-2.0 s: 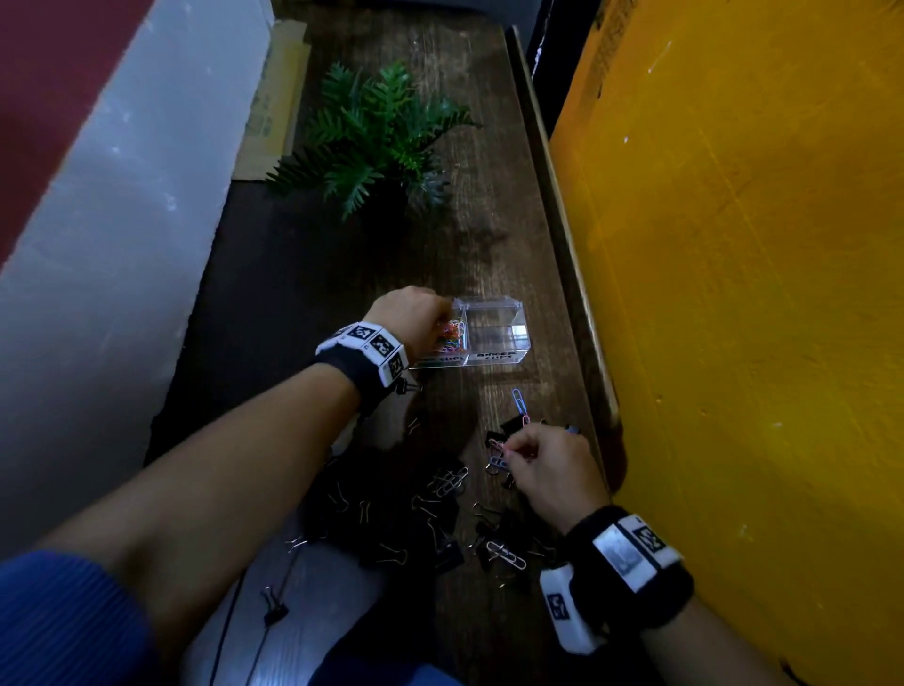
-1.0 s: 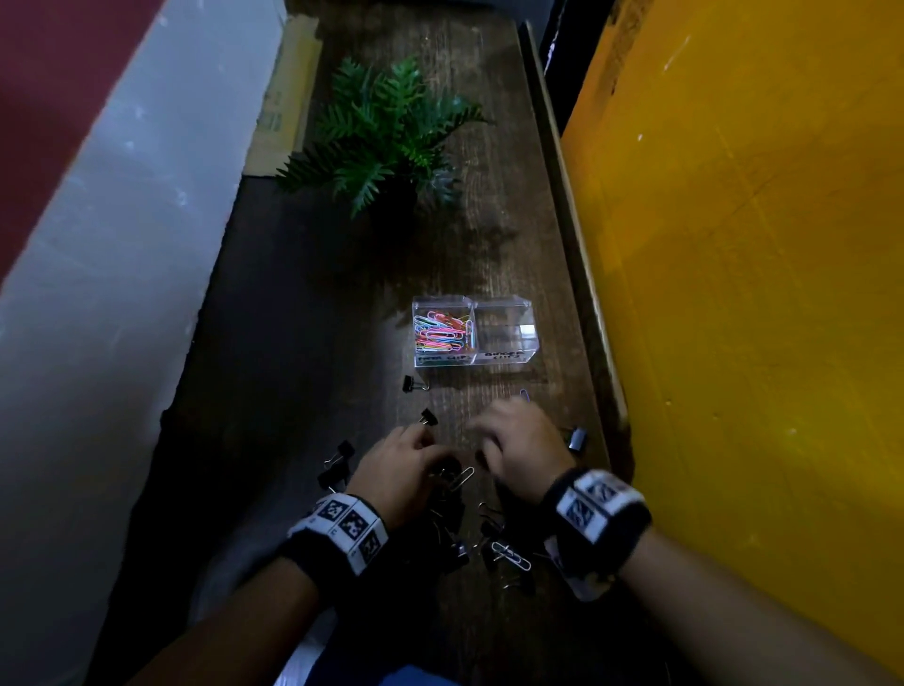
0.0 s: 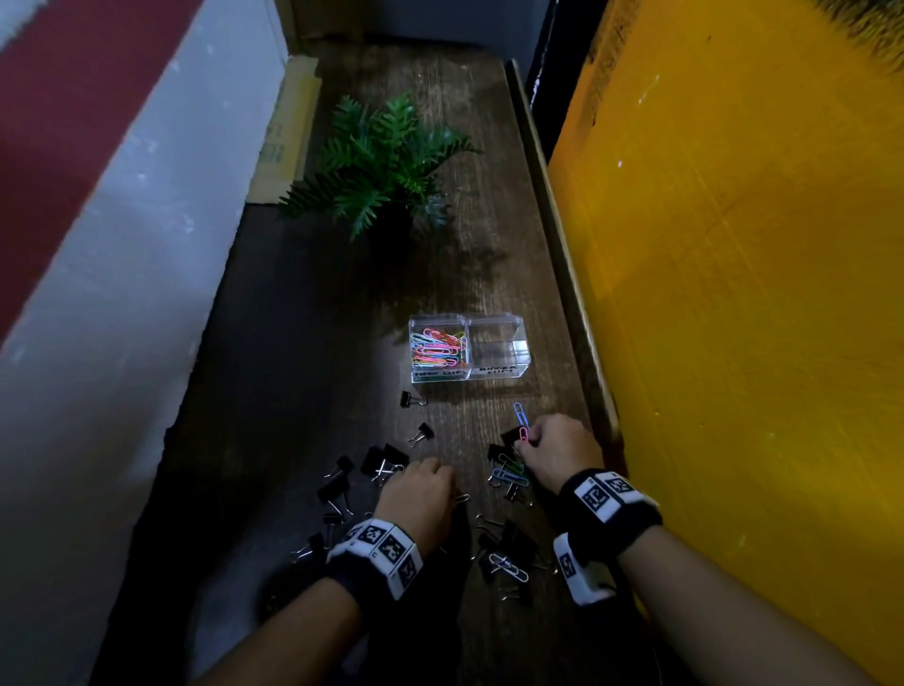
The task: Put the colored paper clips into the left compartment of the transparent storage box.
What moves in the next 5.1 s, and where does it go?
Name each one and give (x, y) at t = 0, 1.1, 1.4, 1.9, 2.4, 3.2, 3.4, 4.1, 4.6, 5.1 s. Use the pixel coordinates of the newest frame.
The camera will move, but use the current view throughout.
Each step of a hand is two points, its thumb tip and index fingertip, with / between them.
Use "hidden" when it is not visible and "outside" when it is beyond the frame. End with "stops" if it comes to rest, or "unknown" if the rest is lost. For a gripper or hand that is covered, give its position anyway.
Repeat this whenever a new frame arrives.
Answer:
red paper clip: (523, 433) (451, 332) (444, 336) hidden hidden hidden hidden hidden hidden hidden
blue paper clip: (520, 413) hidden hidden (520, 414) (518, 400) (520, 389) (509, 374) (447, 337) hidden hidden
left hand: (456, 488)/(450, 477) (442, 350)/(442, 340) (443, 369)/(446, 350) (499, 476)/(515, 454) (504, 454)/(494, 446) (437, 371)/(437, 372) (430, 338)/(430, 337) (450, 426)/(449, 425) (476, 469)/(463, 466) (462, 508)/(474, 476)
right hand: (519, 440)/(528, 445) (452, 325)/(451, 326) (450, 331)/(448, 331) (521, 402)/(533, 412) (516, 398)/(522, 408) (521, 377)/(522, 365) (508, 364)/(511, 358) (450, 341)/(439, 336) (500, 481)/(502, 470) (499, 479)/(493, 469)

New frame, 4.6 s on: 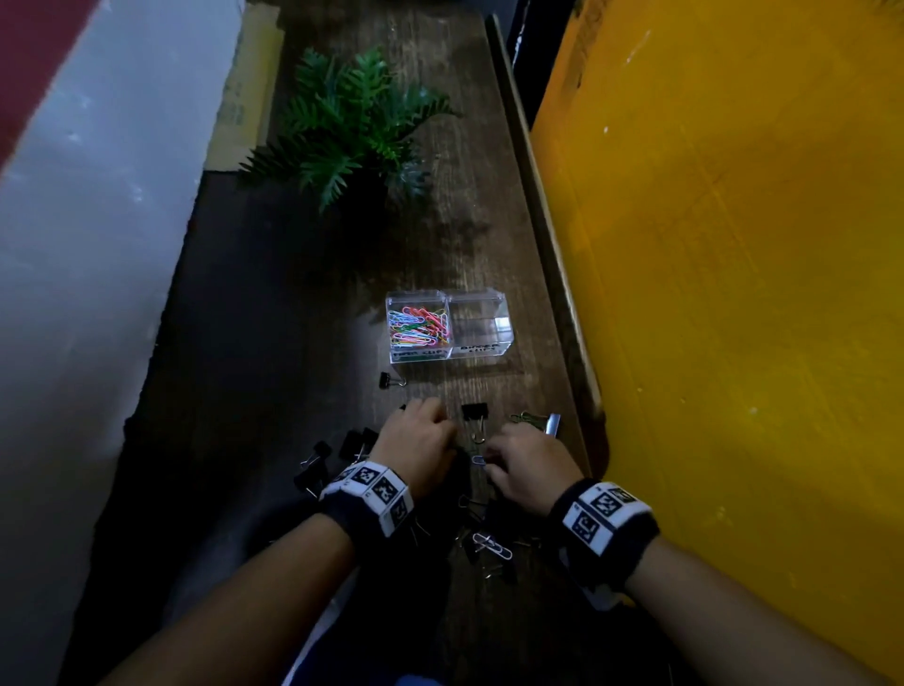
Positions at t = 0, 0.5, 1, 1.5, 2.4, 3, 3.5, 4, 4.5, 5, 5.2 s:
white paper clip: (492, 545) (492, 545) (492, 545) (492, 545) (492, 545) (492, 545) (492, 545) (492, 545) (493, 527) (486, 374) (455, 337)
blue paper clip: (517, 450) (517, 450) (517, 450) hidden hidden hidden hidden hidden (410, 391) hidden hidden
left hand: (457, 450)/(445, 447) (444, 491)/(456, 457) (480, 403)/(491, 402) (520, 411)/(522, 403) (420, 314)/(420, 316) (406, 307)/(398, 305) (522, 450)/(522, 442) (485, 445)/(485, 428) (403, 407)/(401, 408) (393, 332)/(400, 329) (406, 319)/(414, 318)
right hand: (482, 461)/(484, 450) (481, 459)/(474, 449) (564, 430)/(560, 426) (591, 469)/(587, 463) (471, 338)/(467, 337) (451, 296)/(450, 298) (555, 470)/(546, 453) (500, 567)/(496, 544) (495, 531)/(493, 525) (492, 389)/(493, 390) (464, 346)/(464, 348)

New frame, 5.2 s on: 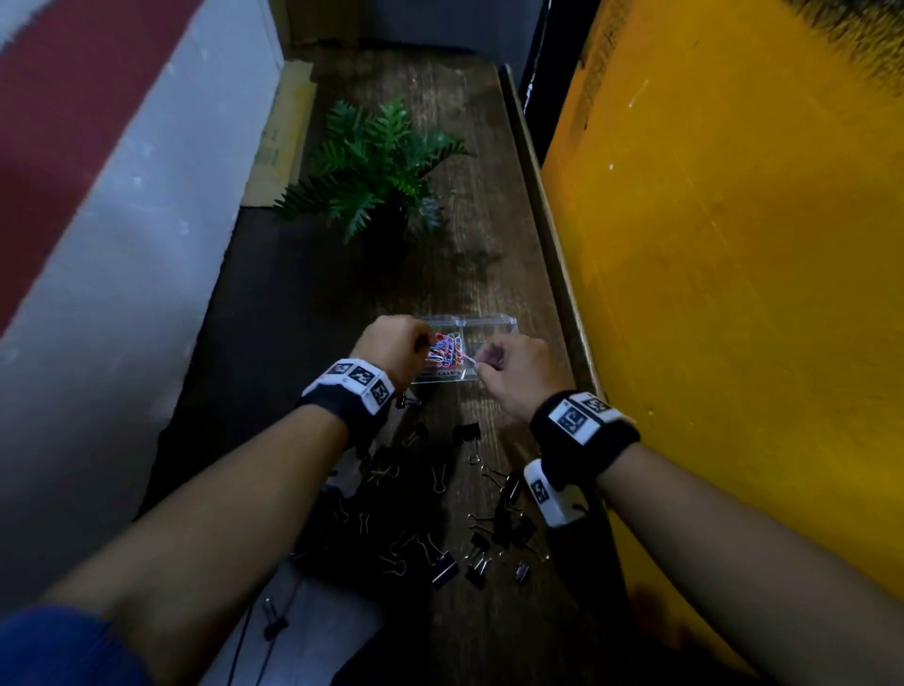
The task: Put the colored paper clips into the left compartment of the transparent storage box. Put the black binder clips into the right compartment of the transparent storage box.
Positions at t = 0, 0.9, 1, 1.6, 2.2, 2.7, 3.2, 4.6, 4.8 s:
black binder clip: (444, 569) (444, 569) (444, 569) (435, 562) (426, 556) (426, 555) (502, 359) hidden hidden
black binder clip: hidden (523, 535) (523, 535) (523, 535) (523, 535) (523, 535) (523, 535) (559, 534) (548, 532)
left hand: (424, 342)/(431, 340) (286, 627)/(270, 563) (290, 661)/(278, 578) (294, 651)/(297, 621) (379, 599)/(393, 552) (370, 617)/(382, 589) (389, 571)/(395, 544) (494, 419)/(496, 417) (487, 549)/(501, 534)
right hand: (478, 367)/(478, 370) (497, 424)/(500, 429) (508, 454)/(505, 455) (423, 522)/(414, 512) (426, 580)/(429, 544) (445, 559)/(435, 543) (492, 371)/(491, 359) (538, 527)/(534, 515) (534, 531)/(527, 513)

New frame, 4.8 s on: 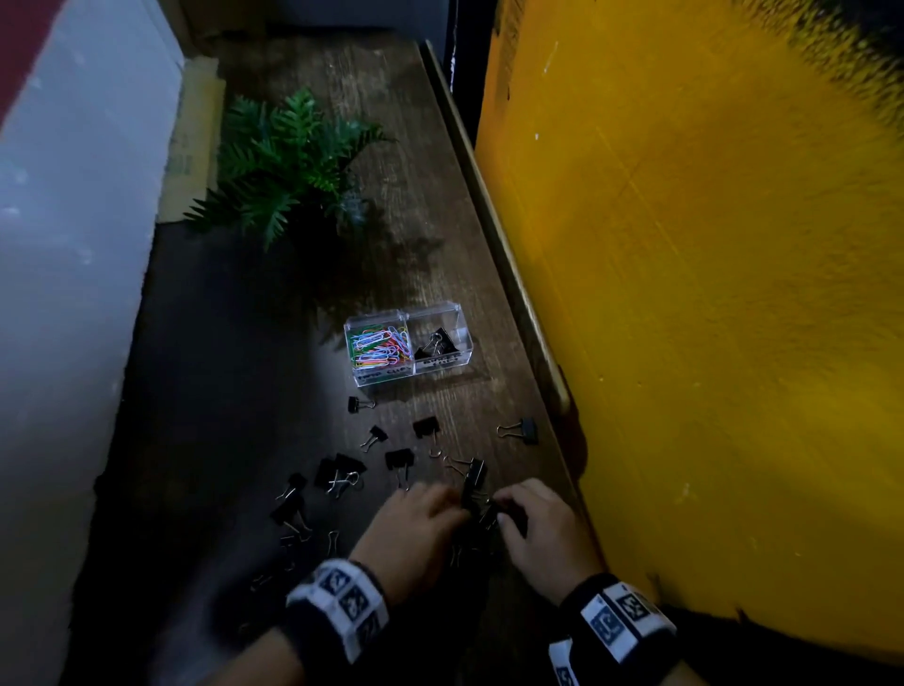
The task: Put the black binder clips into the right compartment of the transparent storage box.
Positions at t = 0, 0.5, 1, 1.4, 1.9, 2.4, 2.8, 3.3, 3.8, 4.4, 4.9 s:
black binder clip: (425, 427) (425, 427) (425, 427) (425, 427) (425, 427) (425, 427) (425, 427) (425, 427) (435, 432) (447, 438) hidden
black binder clip: (475, 472) (475, 472) (476, 471) (454, 444) (426, 410) (423, 326) (444, 336) hidden hidden hidden hidden
black binder clip: (511, 515) (499, 531) (509, 537) (522, 509) (442, 330) hidden hidden hidden hidden hidden hidden
left hand: (452, 542)/(467, 524) (437, 585)/(444, 563) (470, 508)/(469, 490) (484, 482)/(498, 468) (440, 423)/(443, 404) (434, 332)/(432, 316) (446, 341)/(444, 323) (342, 446)/(351, 428) (346, 478)/(345, 449) (373, 482)/(378, 466) (350, 440)/(358, 426)
right hand: (498, 516)/(490, 499) (477, 534)/(478, 506) (490, 543)/(488, 520) (505, 516)/(506, 499) (435, 335)/(437, 329) (466, 352)/(465, 351) (482, 403)/(481, 398) (458, 467)/(449, 450) (411, 441)/(411, 429) (442, 445)/(435, 431) (385, 454)/(383, 439)

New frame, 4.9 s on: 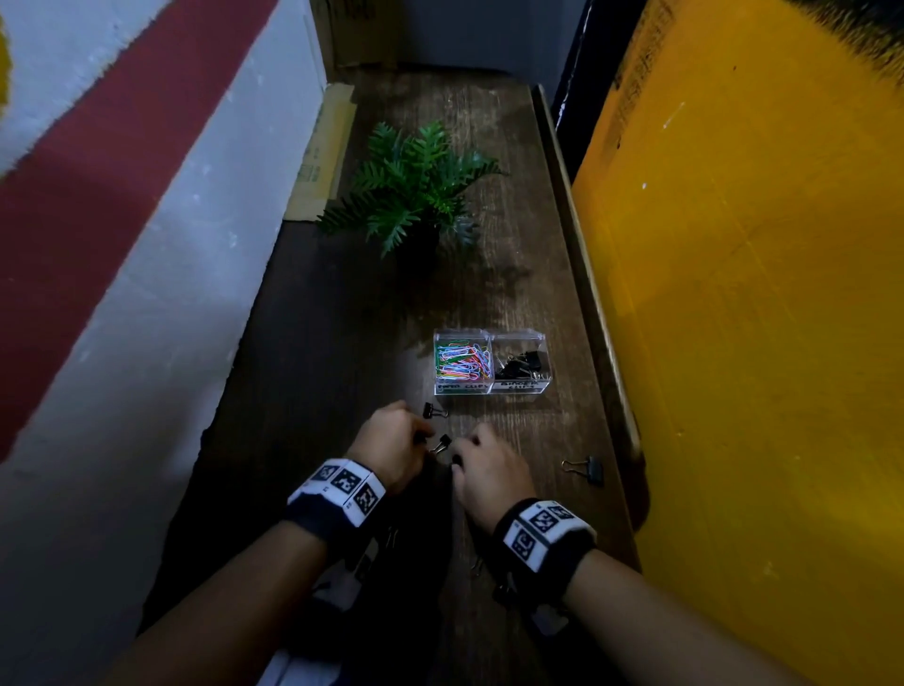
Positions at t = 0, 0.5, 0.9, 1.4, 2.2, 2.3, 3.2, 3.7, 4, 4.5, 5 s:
black binder clip: hidden (437, 391) (516, 342) hidden hidden hidden hidden hidden hidden hidden hidden
black binder clip: (355, 496) (355, 496) (355, 496) (355, 496) (355, 496) (355, 496) (395, 458) (418, 436) (517, 355) hidden hidden
blue-gray binder clip: (593, 470) (593, 470) (593, 470) (593, 470) (593, 470) (593, 470) (593, 470) (572, 467) (576, 479) (564, 473) (551, 429)
left hand: (426, 441)/(434, 430) (431, 392)/(451, 388) (507, 351)/(526, 341) (454, 359)/(465, 345) (320, 487)/(330, 463) (313, 507)/(323, 481) (375, 506)/(373, 464) (421, 455)/(432, 429) (505, 370)/(519, 351) (509, 363)/(513, 347) (513, 365)/(518, 350)
right hand: (456, 461)/(454, 448) (474, 477)/(465, 464) (519, 454)/(511, 440) (512, 346)/(507, 337) (408, 429)/(388, 406) (392, 433)/(374, 413) (416, 450)/(408, 441) (573, 468)/(557, 449) (585, 486)/(565, 464) (565, 476)/(556, 459) (544, 433)/(540, 409)

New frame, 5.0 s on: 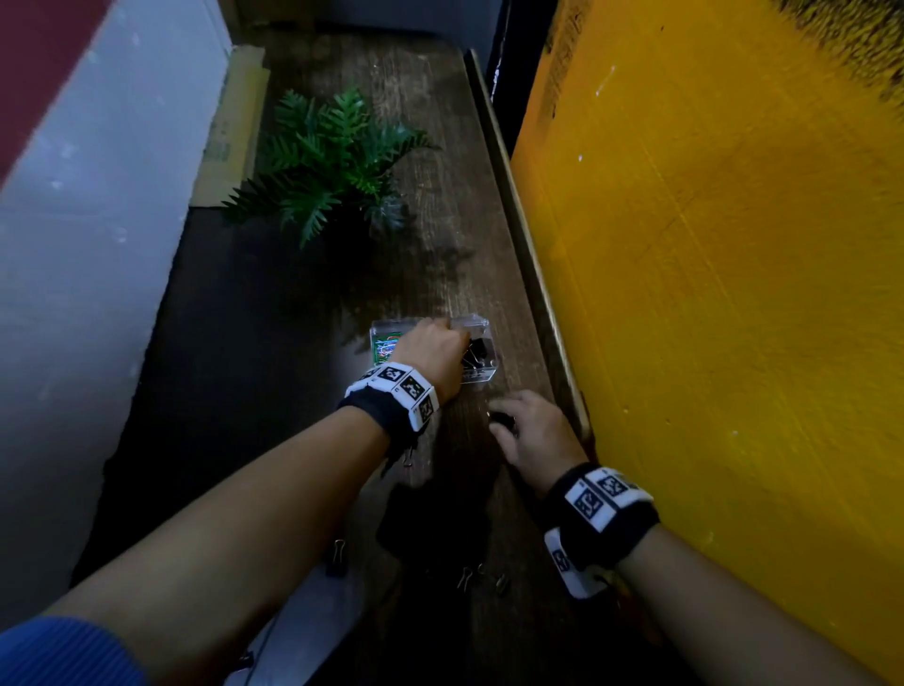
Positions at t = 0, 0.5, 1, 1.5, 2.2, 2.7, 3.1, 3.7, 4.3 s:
small black binder clip: hidden hidden (238, 606) (238, 606) (238, 636) hidden hidden hidden hidden
blue-gray binder clip: (500, 420) (460, 350) (465, 356) hidden hidden hidden hidden hidden hidden
small black binder clip: (462, 588) (462, 588) (462, 588) (462, 588) (460, 602) (445, 595) (446, 601) (464, 483) (478, 349)
left hand: (456, 358)/(461, 340) (300, 557)/(304, 537) (231, 674)/(240, 628) outside/(270, 648) outside/(276, 655) (257, 634)/(270, 593) (285, 558)/(291, 529) (284, 558)/(293, 531) (247, 532)/(265, 514)
right hand: (492, 426)/(487, 402) (455, 353)/(451, 340) (466, 356)/(463, 339) (484, 600)/(476, 569) (453, 634)/(440, 603) (446, 617)/(429, 585) (445, 622)/(425, 583) (452, 507)/(437, 489) (474, 357)/(469, 334)

